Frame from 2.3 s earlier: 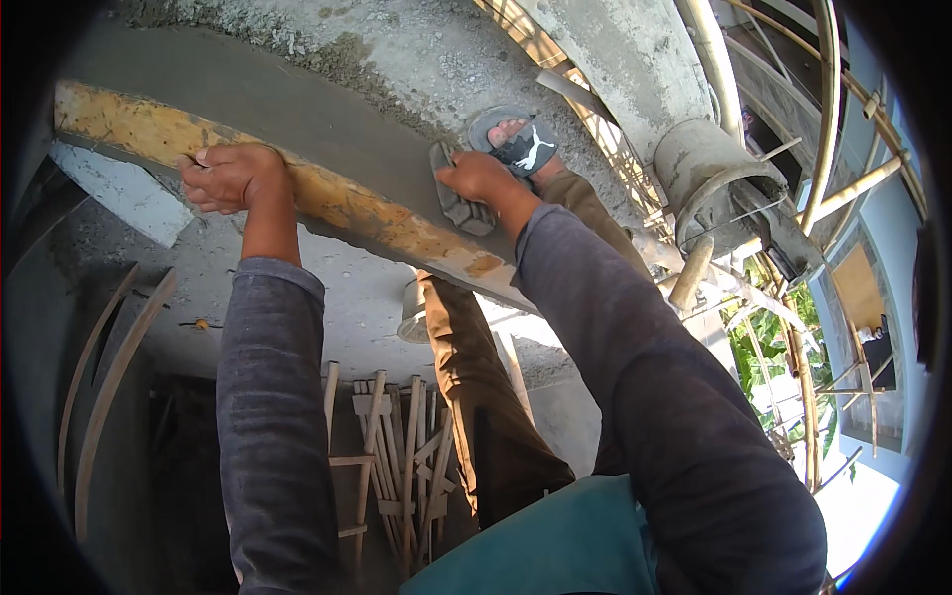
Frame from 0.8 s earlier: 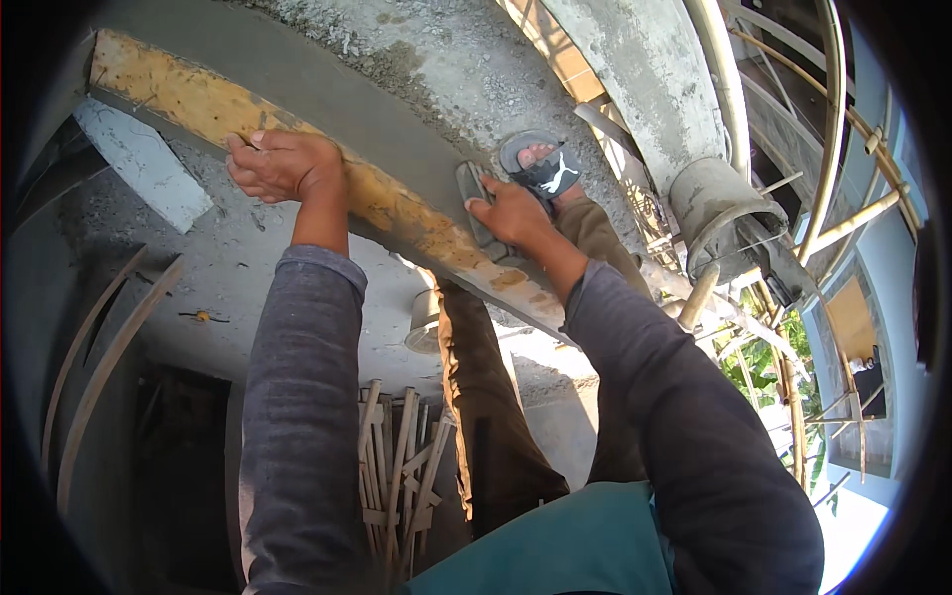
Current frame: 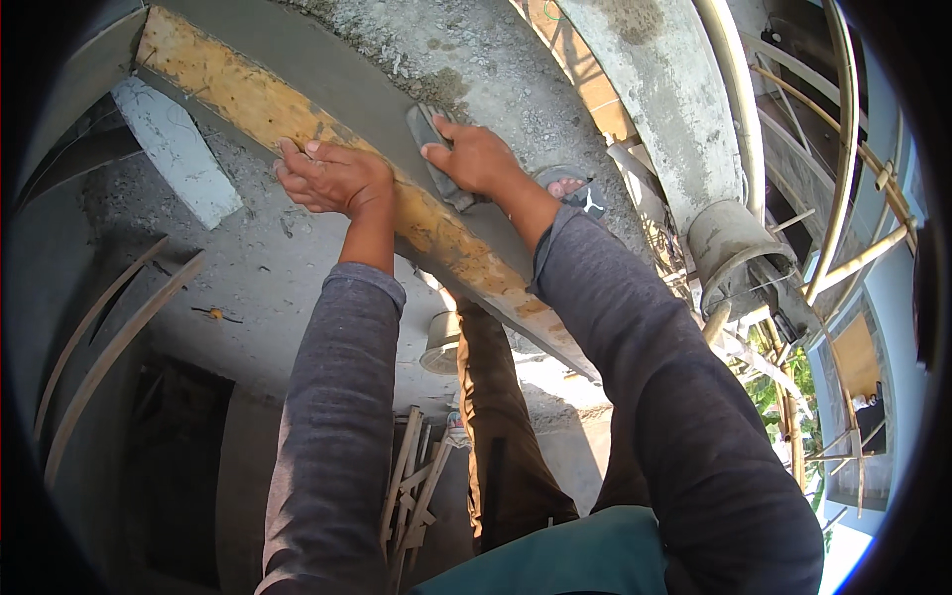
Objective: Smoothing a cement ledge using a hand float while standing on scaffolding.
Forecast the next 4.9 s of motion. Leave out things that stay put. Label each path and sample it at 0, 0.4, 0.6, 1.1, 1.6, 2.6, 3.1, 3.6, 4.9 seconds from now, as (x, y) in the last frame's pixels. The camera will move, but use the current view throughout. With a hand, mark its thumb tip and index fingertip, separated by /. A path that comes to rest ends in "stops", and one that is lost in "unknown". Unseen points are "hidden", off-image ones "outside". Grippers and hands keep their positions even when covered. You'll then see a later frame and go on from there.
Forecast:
grey rectangular hand float: (439, 156) (354, 90) (426, 171) (483, 221) (507, 242) (491, 358) (568, 407) (770, 430) (735, 466)
left hand: (310, 137)/(283, 139) (313, 135)/(285, 136) (311, 143)/(283, 145) (307, 146)/(279, 146) (305, 138)/(279, 139) (287, 156)/(265, 154) (438, 400)/(423, 391) (425, 442)/(408, 423) (443, 457)/(445, 450)
right hand: (429, 155)/(441, 124) (362, 102)/(366, 62) (415, 157)/(417, 123) (454, 185)/(470, 162) (493, 215)/(507, 205) (487, 399)/(502, 333) (581, 416)/(587, 342) (782, 443)/(790, 409) (755, 476)/(747, 455)

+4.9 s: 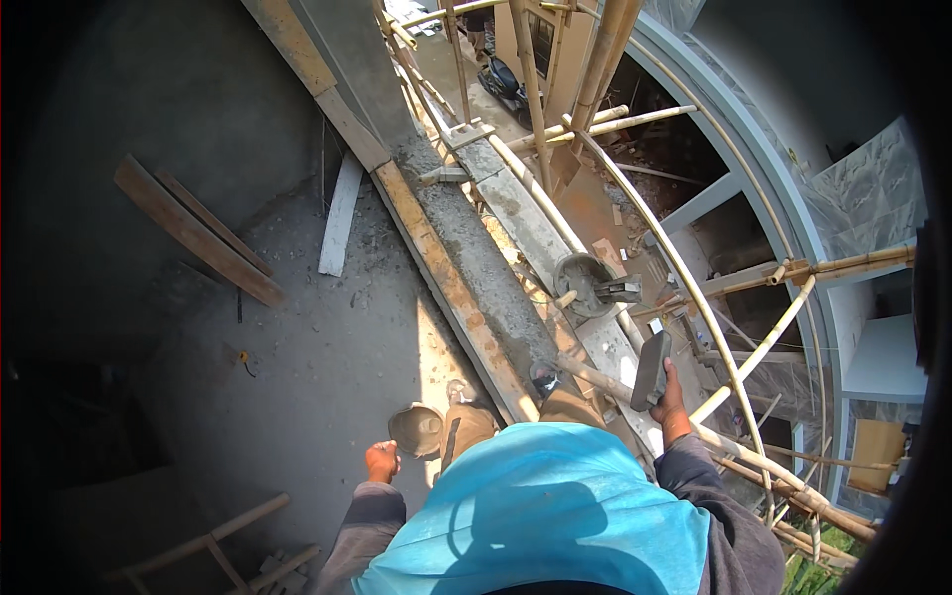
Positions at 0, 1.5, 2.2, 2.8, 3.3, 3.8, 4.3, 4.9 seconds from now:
grey rectangular hand float: (650, 370) (621, 315) (420, 429) (425, 410) (430, 392) (526, 325) (520, 369) (482, 324)
left hand: (391, 436)/(393, 439) (438, 465)/(423, 464) (526, 418)/(517, 416) (550, 444)/(546, 438) (486, 436)/(477, 434) (468, 325)/(454, 290) stops
right hand: (668, 356)/(653, 359) (631, 295)/(608, 311) (428, 432)/(415, 423) (419, 443)/(414, 432) (440, 410)/(424, 381) (518, 330)/(533, 310) (514, 361)/(524, 357) (479, 317)/(483, 313)

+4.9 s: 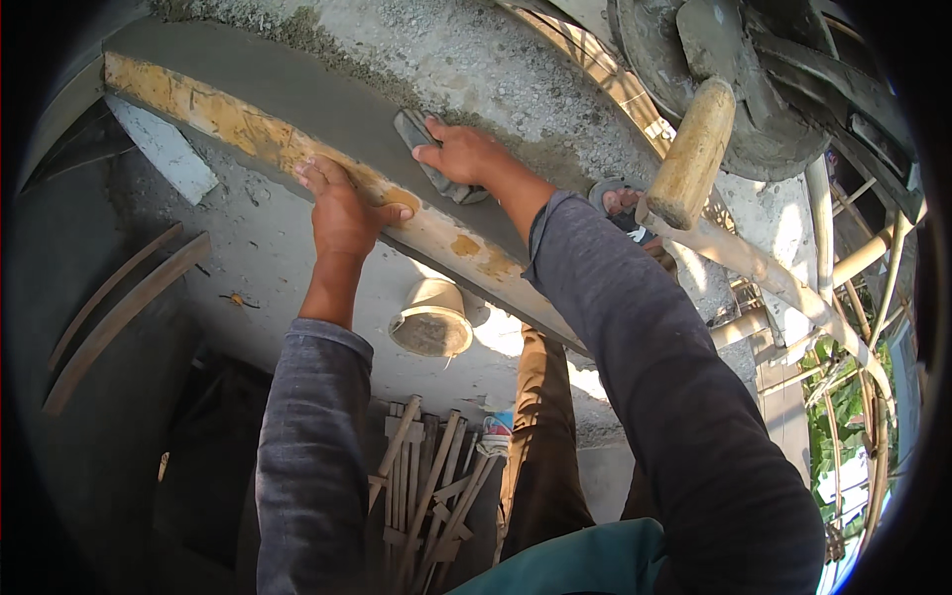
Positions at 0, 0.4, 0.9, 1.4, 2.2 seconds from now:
grey rectangular hand float: (437, 156) (498, 223) (508, 224) (524, 238) (549, 243)
right hand: (419, 156)/(431, 122) (480, 206)/(501, 185) (477, 197)/(497, 188) (500, 217)/(517, 201) (524, 224)/(537, 202)

